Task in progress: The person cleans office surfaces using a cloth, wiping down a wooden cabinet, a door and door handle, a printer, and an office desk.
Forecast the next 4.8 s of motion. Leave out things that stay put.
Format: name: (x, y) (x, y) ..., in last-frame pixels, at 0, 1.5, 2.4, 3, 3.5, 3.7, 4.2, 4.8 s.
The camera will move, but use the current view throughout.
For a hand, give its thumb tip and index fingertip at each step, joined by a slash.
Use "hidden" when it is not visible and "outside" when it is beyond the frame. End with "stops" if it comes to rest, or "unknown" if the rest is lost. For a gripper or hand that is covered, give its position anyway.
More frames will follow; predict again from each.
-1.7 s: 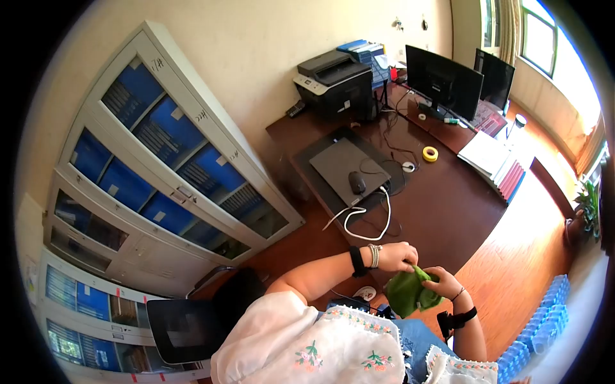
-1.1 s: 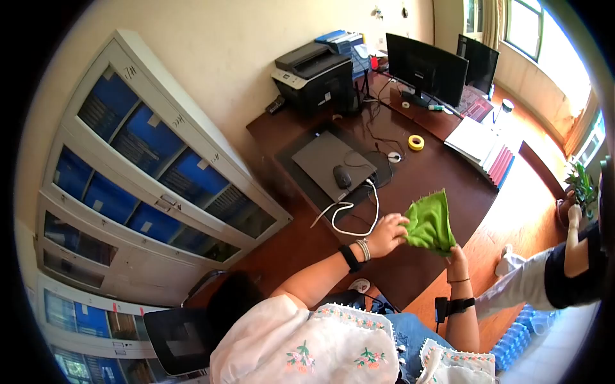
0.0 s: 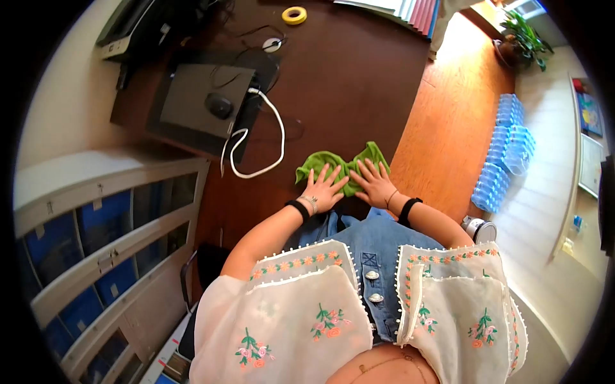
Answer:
green cloth: (343, 169) (370, 76) (299, 171) (333, 192) (409, 143) (395, 153) (324, 171) (297, 97)
white cable: (271, 167) (271, 167) (271, 167) (271, 167) (266, 160) (258, 170) (234, 166) (216, 124)
thin black cable: (301, 127) (301, 127) (301, 127) (301, 127) (281, 129) (273, 131) (253, 134) (227, 108)
left hand: (339, 198)/(345, 179) (392, 91)/(385, 75) (305, 189)/(296, 179) (302, 184)/(301, 177) (280, 141)/(282, 140) (279, 144)/(280, 141) (256, 149)/(255, 146) (213, 116)/(220, 109)
right hand: (357, 196)/(350, 173) (398, 82)/(389, 65) (313, 185)/(295, 169) (351, 179)/(340, 162) (410, 157)/(404, 134) (403, 162)/(398, 136) (337, 160)/(337, 132) (301, 83)/(298, 70)

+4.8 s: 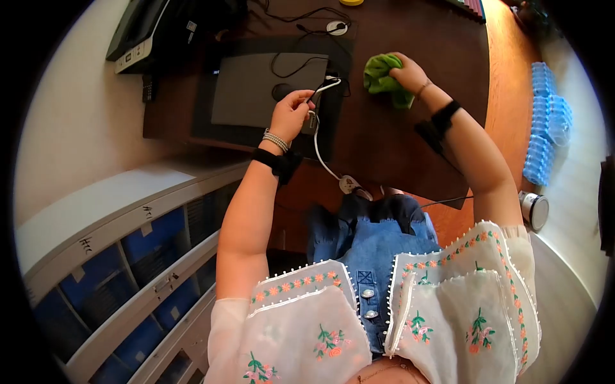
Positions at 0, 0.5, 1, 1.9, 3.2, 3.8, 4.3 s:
green cloth: (385, 78) (378, 59) (360, 111) (447, 144) (440, 176) (436, 155) (348, 101)
white cable: (311, 108) (307, 103) (306, 105) (448, 90) stops
thin black cable: (316, 90) (310, 83) (315, 90) (373, 102) stops
left hand: (306, 100)/(311, 91) (301, 93)/(306, 85) (309, 93)/(316, 89) (401, 187)/(418, 175) (430, 193)/(438, 190) (425, 173)/(431, 170) (333, 105)/(342, 97)
right hand: (388, 63)/(381, 48) (363, 66)/(354, 49) (345, 131)/(333, 114) (446, 139)/(447, 116) (442, 201)/(438, 179) (439, 176)/(432, 156) (367, 102)/(362, 87)

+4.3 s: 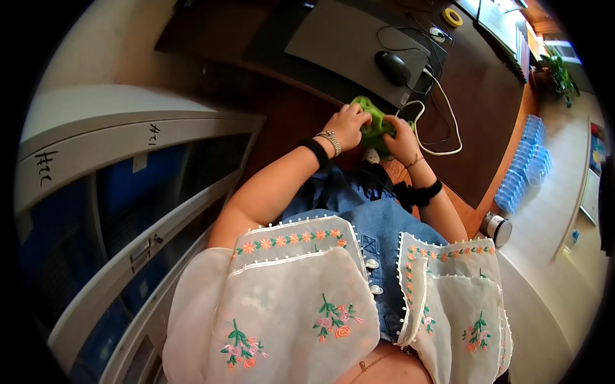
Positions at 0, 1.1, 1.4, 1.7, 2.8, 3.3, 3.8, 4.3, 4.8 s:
green cloth: (373, 122) (253, 44) (251, 22) (253, 39) outside outside (237, 39) (285, 109) (341, 100)
left hand: (359, 122)/(369, 118) (243, 55)/(247, 51) (244, 36)/(248, 29) (240, 47)/(247, 42) outside outside (233, 56)/(237, 48) (271, 113)/(277, 108) (334, 112)/(343, 108)
right hand: (387, 128)/(387, 113) (254, 67)/(248, 44) (260, 33)/(260, 21) (257, 50)/(256, 43) outside outside (253, 51)/(247, 44) (294, 112)/(289, 111) (361, 118)/(359, 105)

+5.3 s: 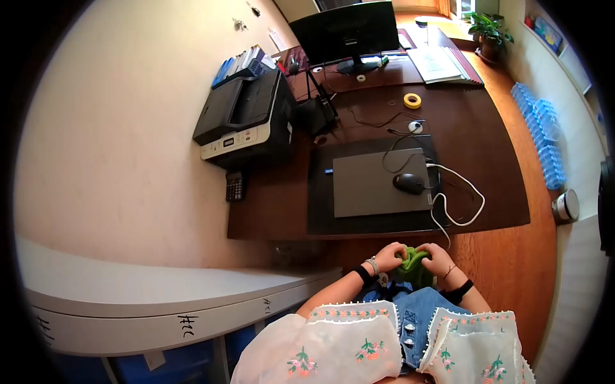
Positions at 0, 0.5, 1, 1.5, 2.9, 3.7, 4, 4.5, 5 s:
green cloth: (412, 265) (492, 281) (547, 291) (570, 258) hidden (585, 171) (573, 126) (542, 79) (505, 46)
left hand: (399, 259)/(403, 256) (478, 275)/(485, 265) (544, 279)/(546, 271) (573, 247)/(571, 241) unknown
right hand: (424, 258)/(418, 249) (505, 276)/(504, 269) (554, 291)/(553, 286) (573, 268)/(572, 266) unknown

